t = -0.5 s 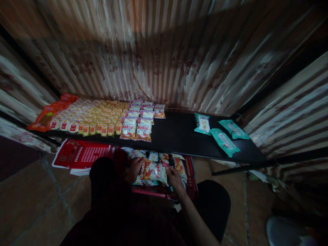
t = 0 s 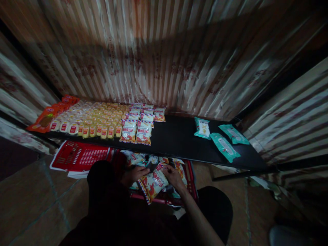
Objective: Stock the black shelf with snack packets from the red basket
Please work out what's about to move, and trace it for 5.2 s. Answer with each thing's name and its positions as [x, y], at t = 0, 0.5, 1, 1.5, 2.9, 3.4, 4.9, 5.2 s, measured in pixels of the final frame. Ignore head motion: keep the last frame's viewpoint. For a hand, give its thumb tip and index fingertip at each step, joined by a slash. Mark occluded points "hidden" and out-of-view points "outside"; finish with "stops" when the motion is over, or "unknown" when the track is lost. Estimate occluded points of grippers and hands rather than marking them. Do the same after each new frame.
white and orange snack packet with striped ends: [154, 182] [153, 183] [150, 178] [152, 178] [154, 177] [154, 176] [152, 174] [150, 177]
left hand: [151, 171]/[149, 176] [153, 177]/[156, 175] [151, 172]/[151, 171] [153, 172]/[152, 172] [150, 168]/[151, 171] [150, 167]/[151, 171] [151, 168]/[150, 165] unknown
right hand: [161, 168]/[161, 170] [157, 166]/[158, 167] [162, 165]/[161, 163] [158, 173]/[154, 170] [159, 172]/[155, 171] [160, 173]/[156, 170] [154, 177]/[154, 170] [154, 179]/[152, 172]

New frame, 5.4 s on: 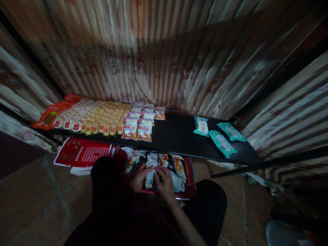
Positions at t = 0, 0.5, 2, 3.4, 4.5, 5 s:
white and orange snack packet with striped ends: [151, 171] [152, 174] [162, 167] [164, 147] [168, 131] [167, 125]
left hand: [154, 167]/[154, 164] [153, 164]/[154, 163] [161, 168]/[156, 161] [164, 149]/[158, 144] [164, 143]/[161, 134] [166, 140]/[163, 131]
right hand: [156, 173]/[154, 168] [156, 173]/[156, 166] [165, 169]/[163, 165] [166, 151]/[164, 149] [169, 135]/[168, 135] [168, 128]/[167, 129]

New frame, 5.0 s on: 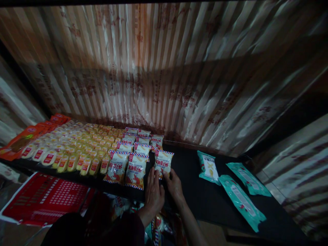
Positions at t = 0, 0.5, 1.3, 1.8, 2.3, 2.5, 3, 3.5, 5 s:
white and orange snack packet with striped ends: [162, 164] [161, 157] [160, 152] [159, 152] [159, 154] [160, 155] [159, 153] stops
left hand: [161, 187]/[158, 171] [159, 177]/[157, 164] [159, 171]/[157, 159] stops
right hand: [164, 171]/[164, 169] [163, 163]/[163, 160] [162, 157]/[162, 155] [161, 157]/[161, 155] [170, 150]/[168, 151] [167, 146]/[166, 145] [163, 143]/[161, 142] [165, 140]/[163, 141] [161, 152]/[164, 149]

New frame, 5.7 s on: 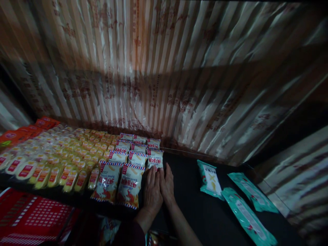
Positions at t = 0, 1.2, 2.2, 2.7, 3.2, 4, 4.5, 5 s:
white and orange snack packet with striped ends: hidden hidden hidden hidden [148, 241] outside outside outside
left hand: [158, 183]/[160, 171] outside [107, 211]/[103, 203] unknown
right hand: [162, 169]/[166, 164] outside/[144, 239] outside/[181, 241] [163, 223]/[161, 218] outside/[153, 231] outside outside unknown

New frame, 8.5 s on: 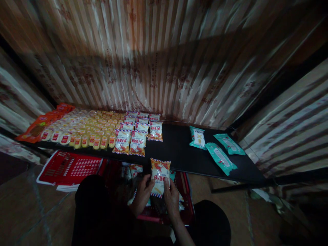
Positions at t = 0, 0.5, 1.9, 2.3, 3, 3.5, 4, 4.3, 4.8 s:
white and orange snack packet with striped ends: [160, 178] [157, 181] [161, 181] [157, 169] [159, 168] [162, 166] [162, 158] [162, 155] [161, 150]
left hand: [155, 178]/[154, 176] [149, 171]/[146, 167] [152, 180]/[152, 178] [153, 177]/[152, 175] [156, 171]/[155, 169] [158, 169]/[158, 168] [155, 164]/[153, 159] [155, 161]/[154, 156] [157, 161]/[154, 151]
right hand: [166, 178]/[161, 178] [162, 180]/[160, 177] [171, 172]/[170, 168] [165, 174]/[161, 170] [166, 172]/[162, 171] [169, 164]/[165, 166] [168, 156]/[165, 158] [167, 153]/[165, 155] [165, 149]/[164, 150]

